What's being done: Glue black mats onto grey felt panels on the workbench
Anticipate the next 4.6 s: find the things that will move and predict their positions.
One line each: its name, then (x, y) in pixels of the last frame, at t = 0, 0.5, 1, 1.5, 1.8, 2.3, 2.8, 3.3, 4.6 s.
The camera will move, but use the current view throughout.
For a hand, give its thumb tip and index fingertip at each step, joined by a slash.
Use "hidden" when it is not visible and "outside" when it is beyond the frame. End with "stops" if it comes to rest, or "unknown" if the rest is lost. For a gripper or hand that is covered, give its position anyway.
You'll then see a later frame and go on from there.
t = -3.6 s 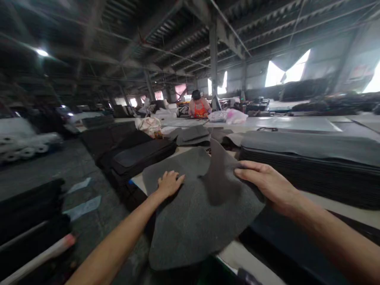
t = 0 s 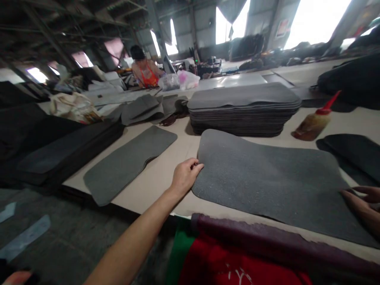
grey felt panel: (270, 180) (267, 181) (261, 179) (248, 179) (254, 181) (255, 181) (251, 180) (249, 177) (254, 183)
left hand: (202, 165)/(201, 168) (202, 168)/(199, 163) (201, 163)/(201, 160) (231, 168)/(229, 159) (231, 168)/(229, 158) (231, 167)/(229, 158) (231, 168)/(228, 157) (227, 167)/(216, 152) (265, 168)/(258, 152)

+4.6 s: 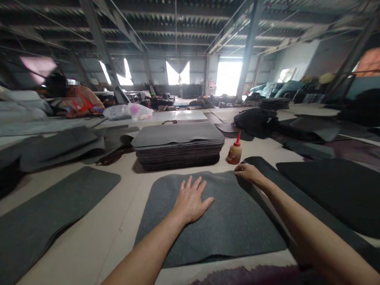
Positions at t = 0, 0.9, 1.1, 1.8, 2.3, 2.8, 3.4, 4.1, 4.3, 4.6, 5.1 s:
left hand: (213, 199)/(206, 182) (210, 196)/(205, 184) (209, 195)/(205, 186) (213, 237)/(215, 228) (211, 258)/(214, 259) (212, 265)/(212, 265) (189, 201)/(184, 185) (181, 202)/(176, 187) (176, 190)/(170, 183) (227, 192)/(224, 186) (234, 200)/(230, 187)
right hand: (234, 172)/(236, 172) (276, 221)/(273, 221) (288, 223)/(280, 223) (290, 235)/(277, 236) (239, 255)/(234, 257) (230, 234)/(219, 223) (218, 273)/(203, 232) (217, 274)/(203, 233) (218, 276)/(204, 232) (218, 279)/(204, 236) (247, 187)/(243, 185)

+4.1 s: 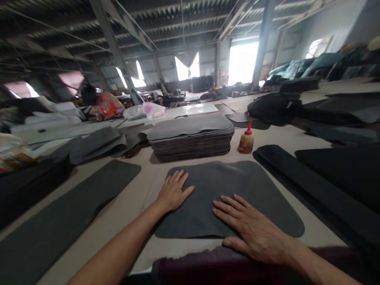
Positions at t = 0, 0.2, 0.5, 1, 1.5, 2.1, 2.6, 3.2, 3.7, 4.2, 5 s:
grey felt panel: (221, 195) (220, 196) (217, 198) (216, 205) (216, 207) (216, 205) (216, 205) (209, 203) (210, 203) (216, 203) (220, 217)
left hand: (192, 187)/(188, 175) (188, 177)/(182, 171) (236, 179)/(234, 173) (244, 186)/(240, 175) (245, 185)/(238, 171) (244, 185)/(232, 166) (245, 187)/(240, 173) (235, 179)/(221, 166) (239, 223)/(232, 196) (198, 249)/(193, 205) (163, 281)/(180, 244)
right hand: (224, 245)/(211, 213) (224, 246)/(212, 212) (225, 249)/(213, 215) (258, 174)/(254, 173) (252, 166)/(257, 166) (259, 166)/(257, 167) (258, 164)/(254, 162) (242, 175)/(255, 165) (237, 205)/(242, 187) (261, 209)/(269, 189) unknown

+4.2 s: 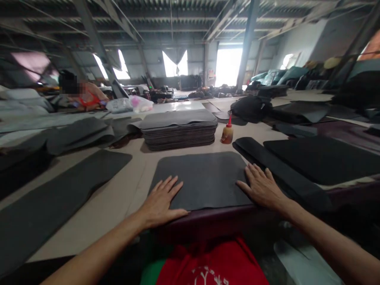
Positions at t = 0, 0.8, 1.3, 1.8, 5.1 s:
grey felt panel: (202, 180) (205, 189) (192, 120) (164, 78) (182, 108)
black mat: hidden hidden (198, 150) (194, 90) hidden
left hand: (187, 213)/(183, 183) (158, 238)/(173, 210) (137, 138)/(142, 143) (131, 93)/(137, 89) (170, 178)/(175, 179)

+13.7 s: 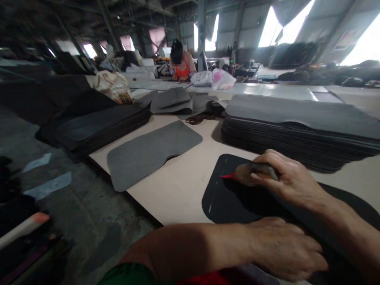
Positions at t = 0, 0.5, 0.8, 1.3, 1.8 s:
black mat: (282, 207) (281, 211) (282, 207) (279, 206) (298, 218)
glue bottle with red nozzle: (251, 174) (251, 176) (256, 169) (255, 158) (312, 170)
right hand: (254, 174)/(256, 169) (255, 178)/(257, 171) (260, 169)/(263, 164) (257, 157)/(259, 152) (315, 167)/(317, 162)

